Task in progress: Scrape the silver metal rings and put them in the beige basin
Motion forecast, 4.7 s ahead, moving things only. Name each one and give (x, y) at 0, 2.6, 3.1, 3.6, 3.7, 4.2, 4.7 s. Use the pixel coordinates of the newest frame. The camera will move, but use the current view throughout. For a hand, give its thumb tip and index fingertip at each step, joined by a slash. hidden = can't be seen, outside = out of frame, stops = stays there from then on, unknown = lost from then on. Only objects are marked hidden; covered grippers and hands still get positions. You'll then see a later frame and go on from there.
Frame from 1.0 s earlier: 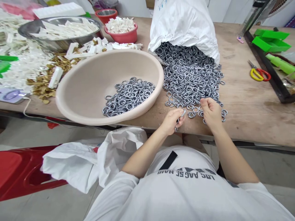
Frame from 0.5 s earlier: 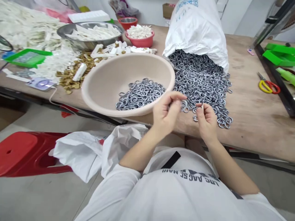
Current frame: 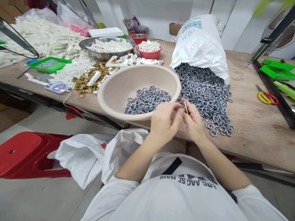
small scraper blade with cream handle: (186, 108) (156, 143) (210, 137) (224, 135) (227, 135) (209, 125) (204, 129)
silver metal ring: hidden hidden hidden (215, 133) (216, 134) (199, 126) (197, 128)
left hand: (182, 110)/(181, 107) (157, 146)/(156, 147) (202, 141)/(207, 139) (214, 136)/(212, 135) (214, 135)/(211, 135) (200, 122)/(199, 123) (201, 124)/(198, 132)

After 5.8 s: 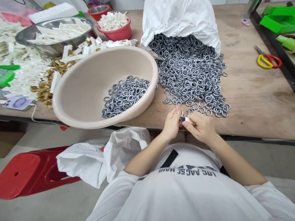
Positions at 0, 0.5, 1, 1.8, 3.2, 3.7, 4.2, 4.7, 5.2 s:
small scraper blade with cream handle: (186, 120) (195, 106) (196, 108) (197, 109) (195, 118) (187, 126) (186, 123) (192, 121) (191, 120)
silver metal ring: (182, 115) (181, 118) (171, 116) hidden (180, 128) (178, 126) (177, 125) (177, 127) (178, 129)
silver metal ring: (190, 112) (190, 112) (190, 112) (186, 126) (185, 123) (182, 120) (182, 119) (183, 120) (183, 131)
left hand: (178, 106)/(181, 117) (179, 105)/(181, 118) (170, 105)/(175, 106) (188, 113)/(190, 122) (185, 116)/(186, 124) (182, 113)/(182, 124) (184, 114)/(181, 125) (182, 115)/(182, 120) (184, 119)/(184, 128)
right hand: (184, 123)/(188, 124) (190, 111)/(193, 116) (190, 110)/(193, 111) (188, 111)/(189, 108) (187, 121)/(187, 115) (184, 130)/(189, 133) (186, 124)/(190, 129) (184, 123)/(184, 126) (186, 123)/(188, 119)

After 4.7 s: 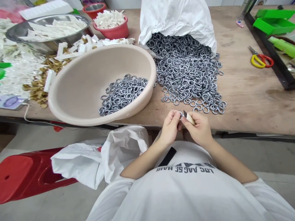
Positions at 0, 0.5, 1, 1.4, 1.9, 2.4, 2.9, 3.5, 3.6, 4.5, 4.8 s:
small scraper blade with cream handle: (189, 117) (188, 116) (184, 124) (184, 124) (195, 111) (202, 105) (198, 116) (188, 122) (188, 122) (203, 108) (193, 118)
silver metal ring: (181, 115) (181, 125) (181, 118) (182, 119) (175, 120) hidden hidden hidden hidden hidden hidden
silver metal ring: hidden hidden hidden hidden hidden hidden (186, 118) (185, 117) (185, 117) (179, 123) hidden
silver metal ring: hidden hidden hidden hidden hidden hidden hidden hidden hidden (192, 110) (184, 117)
left hand: (179, 111)/(180, 117) (181, 115)/(182, 124) (179, 113)/(179, 123) (181, 115)/(180, 125) (175, 113)/(179, 114) (181, 114)/(180, 117) (185, 114)/(185, 122) (184, 113)/(183, 122) (184, 113)/(183, 122) (181, 114)/(182, 116) (184, 116)/(184, 117)
right hand: (181, 119)/(182, 122) (183, 119)/(185, 115) (183, 128)/(189, 132) (184, 125)/(189, 130) (192, 113)/(194, 110) (198, 106)/(199, 106) (186, 121)/(188, 115) (186, 126)/(188, 128) (186, 126)/(187, 128) (196, 109)/(195, 112) (186, 120)/(185, 121)

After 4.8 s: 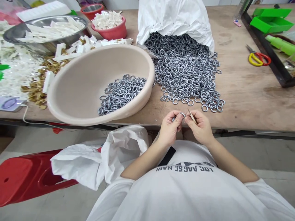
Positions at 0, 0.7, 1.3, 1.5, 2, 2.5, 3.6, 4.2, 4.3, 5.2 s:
small scraper blade with cream handle: (192, 116) (194, 118) (186, 122) (186, 122) (205, 109) (197, 113) (185, 122) (185, 123) (192, 110) (198, 108)
silver metal ring: (174, 120) hidden hidden hidden (179, 129) hidden (178, 130) (178, 130) (178, 129) (177, 124)
silver metal ring: (183, 115) (181, 118) (182, 117) (183, 117) (184, 122) hidden hidden hidden hidden hidden
silver metal ring: hidden hidden hidden hidden hidden (189, 117) (183, 117) (182, 118) (186, 129) hidden
silver metal ring: hidden hidden hidden hidden hidden (190, 103) (190, 103) (190, 103) (190, 103) (189, 112)
left hand: (183, 115)/(183, 116) (180, 115)/(181, 121) (182, 113)/(181, 122) (183, 114)/(181, 123) (183, 116)/(185, 122) (186, 117)/(186, 119) (184, 119)/(181, 125) (184, 119)/(180, 127) (187, 123)/(183, 132) (180, 111)/(180, 116)
right hand: (185, 118)/(184, 119) (183, 124)/(187, 121) (185, 125)/(188, 128) (184, 127)/(189, 130) (201, 110)/(204, 108) (190, 114)/(190, 115) (184, 126)/(188, 126) (184, 125)/(189, 127) (191, 115)/(193, 119) (192, 108)/(192, 112)

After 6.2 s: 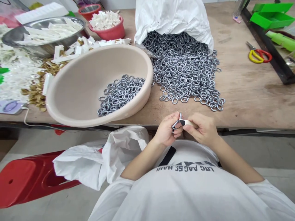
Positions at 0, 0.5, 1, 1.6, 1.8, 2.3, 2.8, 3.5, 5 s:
small scraper blade with cream handle: (185, 123) (197, 104) (185, 101) (189, 113) (191, 114) (187, 119) (188, 116) (182, 125) (168, 90)
silver metal ring: (175, 126) (179, 134) (166, 124) (171, 121) (173, 121) (178, 129) (177, 130) (174, 128) (97, 90)
silver metal ring: (180, 116) (186, 127) hidden hidden hidden hidden hidden hidden hidden
silver metal ring: hidden hidden hidden (182, 116) (182, 118) (180, 121) (180, 123) (176, 117) (110, 81)
left hand: (181, 112)/(180, 120) (184, 118)/(183, 127) (168, 114)/(169, 118) (183, 118)/(182, 119) (185, 121)/(183, 120) (181, 116)/(182, 122) (180, 115)/(180, 123) (175, 113)/(177, 120) (97, 71)/(110, 82)
right hand: (185, 125)/(189, 126) (193, 110)/(195, 114) (185, 103)/(186, 102) (184, 115)/(185, 118) (185, 117)/(186, 120) (180, 122)/(181, 117) (181, 120)/(182, 118) (177, 128)/(184, 129) (159, 91)/(160, 94)

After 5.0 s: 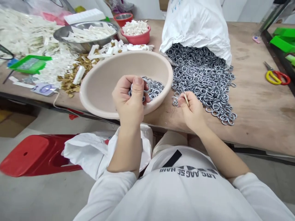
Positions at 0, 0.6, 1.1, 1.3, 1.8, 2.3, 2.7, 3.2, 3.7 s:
small scraper blade with cream handle: (186, 99) (177, 99) (201, 121) (201, 120) (206, 116) (204, 118) (205, 115) (194, 120) (195, 120)
silver metal ring: (176, 102) (162, 101) (189, 117) (193, 119) (199, 118) (199, 117) (193, 118) (191, 116) (192, 116)
left hand: (139, 78)/(143, 86) (152, 101)/(155, 99) (188, 111)/(189, 122) (193, 111)/(196, 122) (200, 113)/(201, 121) (200, 113)/(197, 124) (194, 110)/(192, 121) (192, 109)/(191, 119) (192, 109)/(190, 119)
right hand: (179, 98)/(177, 100) (167, 100)/(168, 103) (190, 121)/(194, 117) (190, 125)/(192, 113) (198, 121)/(198, 114) (196, 122)/(198, 118) (200, 117)/(197, 117) (193, 123)/(194, 126) (193, 123)/(195, 126)

